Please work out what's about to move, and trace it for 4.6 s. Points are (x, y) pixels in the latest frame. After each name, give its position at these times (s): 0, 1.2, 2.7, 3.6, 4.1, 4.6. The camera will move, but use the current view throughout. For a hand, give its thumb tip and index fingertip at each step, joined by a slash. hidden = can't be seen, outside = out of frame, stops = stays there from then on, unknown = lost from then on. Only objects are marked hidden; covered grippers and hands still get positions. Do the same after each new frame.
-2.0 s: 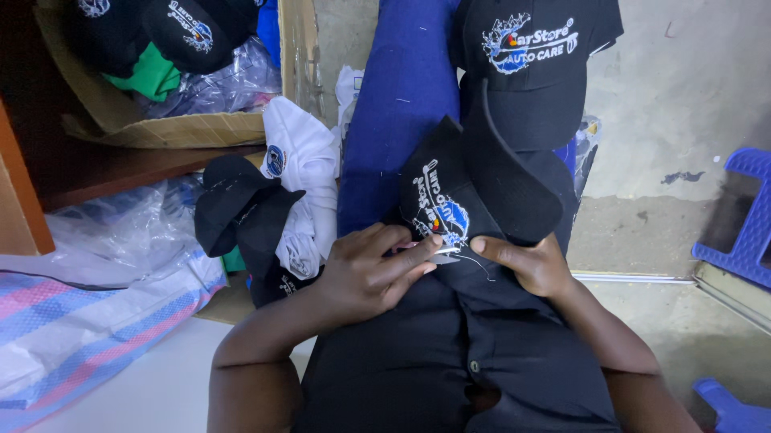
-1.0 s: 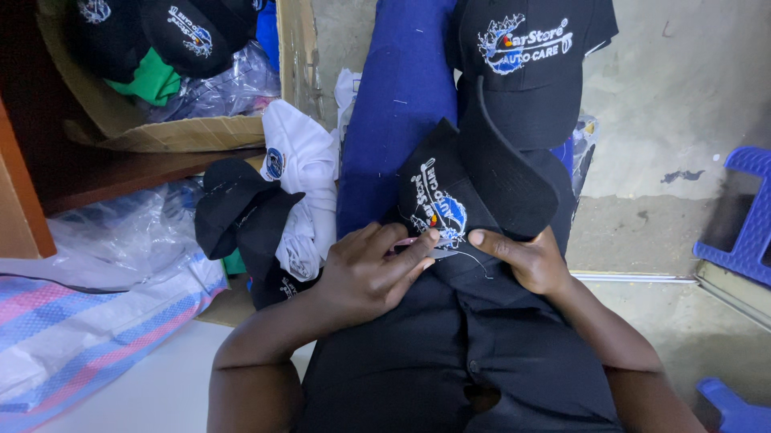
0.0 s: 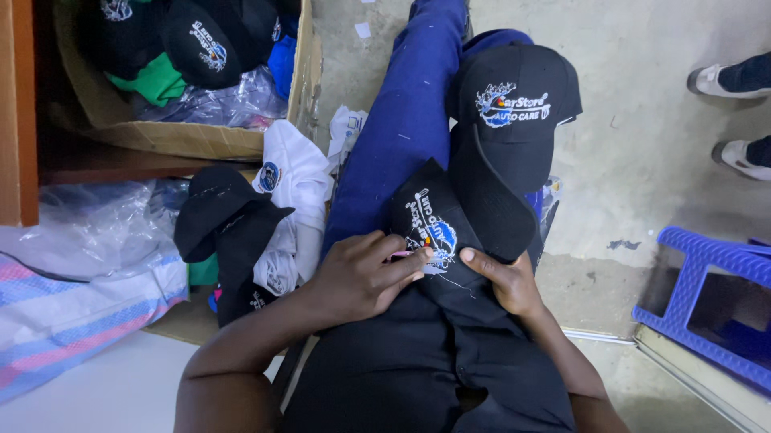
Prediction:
black embroidered baseball cap: (458, 219) (458, 222) (458, 222) (447, 235) (453, 228) (462, 220)
pink-handled thread snips: (414, 256) (421, 259) (420, 257) (411, 246) (409, 242) (425, 244)
left hand: (424, 280)/(427, 265) (421, 276)/(435, 263) (420, 278)/(433, 261) (415, 265)/(431, 252) (414, 266)/(428, 247) (429, 265)/(439, 244)
right hand: (468, 257)/(467, 226) (466, 267)/(465, 241) (466, 264)/(462, 239) (457, 274)/(452, 242) (467, 269)/(462, 238) (467, 264)/(464, 234)

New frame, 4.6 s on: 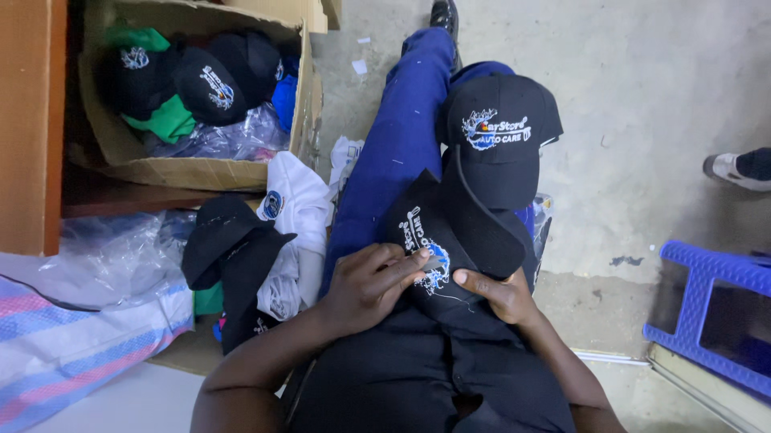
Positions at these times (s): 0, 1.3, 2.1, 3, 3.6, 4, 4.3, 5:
right hand: (460, 278)/(455, 249) (462, 281)/(456, 257) (466, 287)/(462, 259) (466, 284)/(462, 256) (469, 282)/(464, 254) (467, 293)/(462, 264) (466, 294)/(460, 268) (469, 288)/(464, 255)

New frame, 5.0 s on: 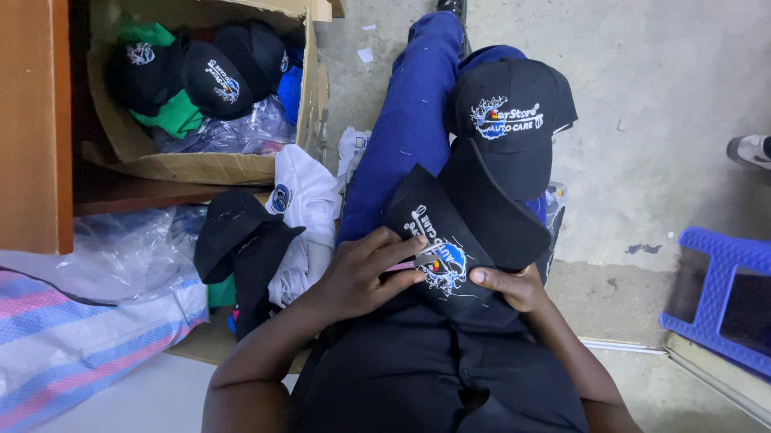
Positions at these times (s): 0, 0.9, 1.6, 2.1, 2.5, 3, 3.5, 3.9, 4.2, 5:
black embroidered baseball cap: (463, 238) (461, 240) (460, 241) (460, 241) (461, 241) (461, 240) (458, 241) (458, 235) (464, 211) (460, 239)
pink-handled thread snips: (414, 261) (423, 261) (424, 256) (426, 254) (428, 258) (425, 259) (430, 255) (415, 274) (421, 273) (435, 268)
left hand: (424, 281)/(428, 246) (427, 278)/(436, 254) (421, 274)/(434, 259) (426, 276)/(436, 251) (427, 276)/(435, 252) (427, 276)/(435, 253) (433, 275)/(441, 255) (436, 300)/(449, 258) (395, 365)/(440, 377) (430, 297)/(445, 267)
right hand: (478, 279)/(473, 246) (471, 283)/(468, 247) (474, 285)/(469, 251) (472, 289)/(469, 252) (478, 286)/(475, 248) (470, 285)/(466, 245) (467, 280)/(464, 241) (471, 268)/(467, 228) (470, 248)/(468, 212) (473, 269)/(463, 239)

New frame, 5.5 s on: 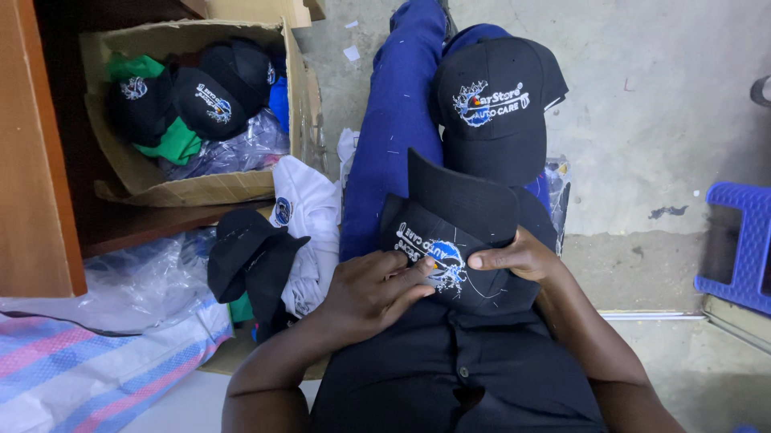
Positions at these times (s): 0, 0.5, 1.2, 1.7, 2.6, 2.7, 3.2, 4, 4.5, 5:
left hand: (429, 297)/(435, 269) (417, 296)/(425, 280) (427, 295)/(428, 277) (422, 293)/(425, 282) (424, 296)/(429, 279) (423, 305)/(431, 280) (422, 301)/(422, 281) (423, 300)/(421, 285) (428, 298)/(431, 282) (422, 293)/(427, 274)
right hand: (472, 268)/(460, 234) (465, 273)/(447, 241) (466, 275)/(449, 243) (462, 273)/(443, 235) (463, 276)/(446, 238) (467, 284)/(450, 245) (467, 274)/(452, 241) (469, 273)/(456, 240) (464, 278)/(451, 244) (467, 280)/(453, 242)

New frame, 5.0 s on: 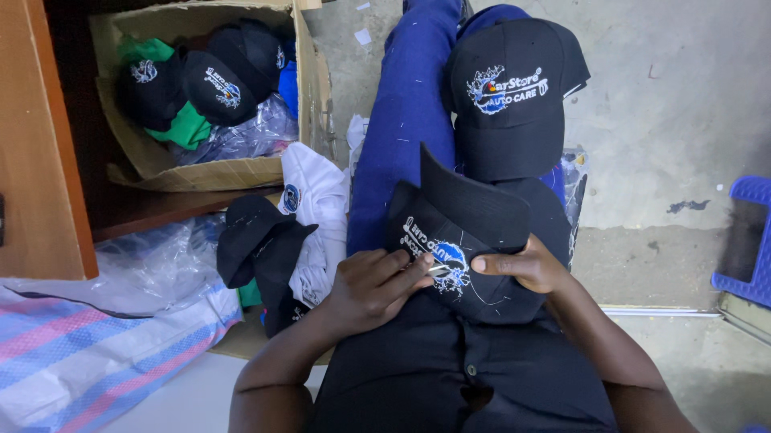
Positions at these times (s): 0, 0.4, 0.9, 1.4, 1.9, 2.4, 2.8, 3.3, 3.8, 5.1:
black embroidered baseball cap: (461, 237) (463, 237) (459, 238) (461, 236) (461, 237) (459, 237) (459, 229) (472, 189) (451, 175) (475, 199)
pink-handled thread snips: (430, 272) (424, 272) (421, 271) (414, 260) (421, 265) (422, 263) (423, 258) (433, 227) (419, 185) (416, 253)
left hand: (429, 285)/(434, 266) (429, 285)/(432, 257) (421, 288)/(426, 266) (423, 277)/(424, 247) (421, 279)/(426, 255) (423, 280)/(428, 261) (424, 275)/(426, 253) (438, 247)/(434, 218) (440, 194)/(431, 157) (431, 268)/(431, 230)
right hand: (475, 272)/(461, 233) (475, 270)/(461, 233) (472, 270)/(460, 244) (478, 270)/(466, 239) (474, 271)/(463, 236) (473, 271)/(460, 239) (473, 265)/(462, 230) (466, 255)/(459, 242) (496, 215)/(462, 217) (512, 231)/(509, 196)

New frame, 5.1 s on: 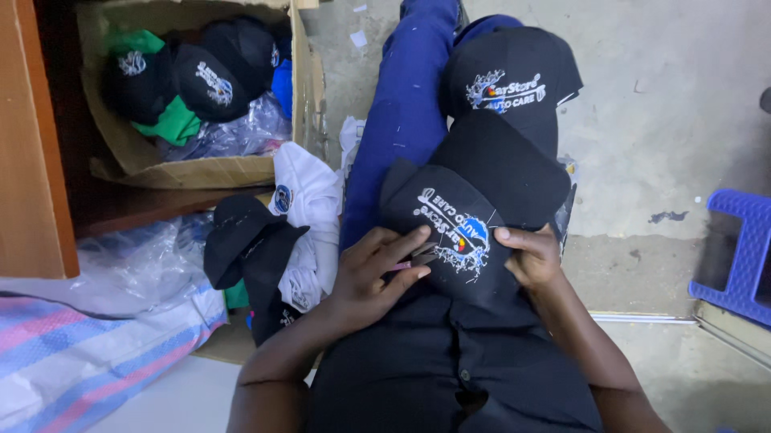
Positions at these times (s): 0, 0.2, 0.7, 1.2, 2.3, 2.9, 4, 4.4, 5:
black embroidered baseball cap: (470, 207) (468, 160) (471, 149) (381, 162) (450, 181) (452, 183) (433, 176) (433, 181) (435, 186)
pink-handled thread snips: (412, 260) (418, 213) (348, 151) (276, 220) hidden (401, 207) (433, 203) (438, 206) (436, 215)
left hand: (427, 275)/(429, 237) (438, 226)/(434, 184) (384, 158)/(361, 166) (289, 207)/(304, 227) (424, 278)/(440, 269) (449, 211)/(440, 180) (433, 216)/(441, 186) (438, 215)/(447, 194) (438, 227)/(443, 205)
right hand: (505, 239)/(503, 205) (460, 211)/(453, 206) (483, 208)/(475, 206) (470, 170)/(460, 183) (470, 173)/(481, 176) (459, 211)/(525, 157) (460, 189)/(456, 186) (457, 195)/(455, 192) (462, 208)/(463, 208)

